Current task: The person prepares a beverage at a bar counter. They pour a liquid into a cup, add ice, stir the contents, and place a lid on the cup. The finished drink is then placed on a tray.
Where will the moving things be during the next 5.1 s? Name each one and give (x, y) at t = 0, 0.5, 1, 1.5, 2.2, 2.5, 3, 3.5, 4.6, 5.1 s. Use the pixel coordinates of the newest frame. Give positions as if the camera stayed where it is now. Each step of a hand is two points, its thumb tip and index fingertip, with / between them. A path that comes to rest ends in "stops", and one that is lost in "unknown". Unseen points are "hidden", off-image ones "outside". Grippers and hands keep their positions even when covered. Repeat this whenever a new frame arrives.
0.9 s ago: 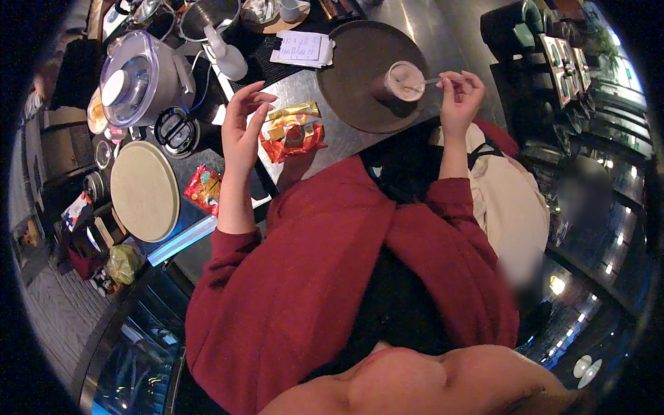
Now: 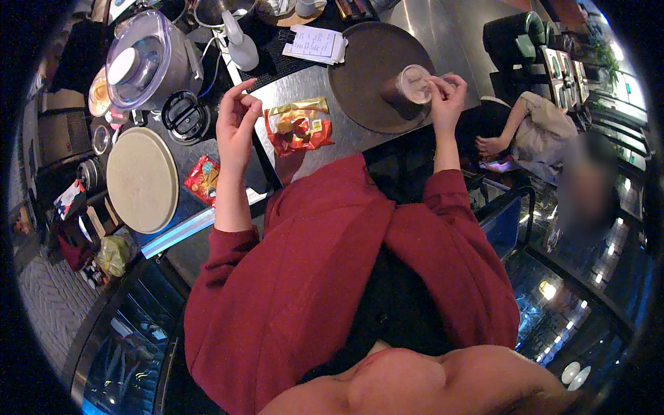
right hand: (429, 84)/(444, 78) (442, 80)/(457, 78) (437, 76)/(451, 75) (445, 75)/(455, 73) (447, 71)/(451, 65) (450, 82)/(453, 76) (450, 79)/(453, 74) stops

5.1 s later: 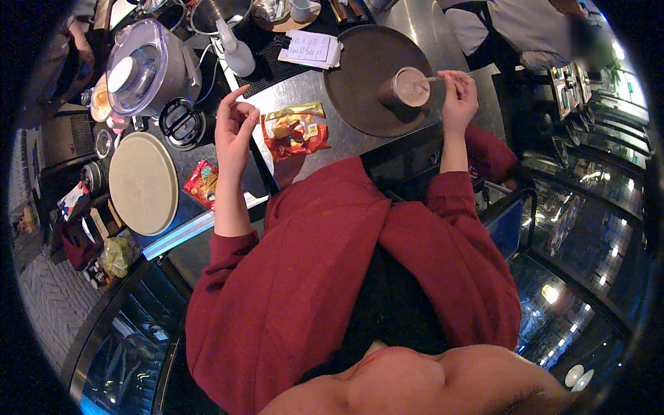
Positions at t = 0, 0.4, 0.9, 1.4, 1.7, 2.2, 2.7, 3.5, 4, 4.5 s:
thin stirring straw: (432, 80) (430, 82) (411, 70) (410, 72) (413, 72) (416, 74) (421, 74) (401, 74) stops
left hand: (258, 113)/(246, 89) (256, 115)/(246, 92) (266, 126)/(259, 106) (277, 119)/(275, 101) (280, 120)/(275, 100) (273, 123)/(268, 104) (273, 123)/(267, 103) (314, 159)/(309, 143) (306, 241)/(307, 233) (255, 227)/(253, 220)
right hand: (447, 76)/(450, 73) (445, 76)/(447, 74) (450, 75)/(455, 71) (452, 76)/(457, 75) (464, 76)/(469, 76) (452, 81)/(458, 79) (434, 85)/(439, 78) (451, 202)/(453, 198) (392, 281)/(398, 279) (388, 279)/(393, 277)

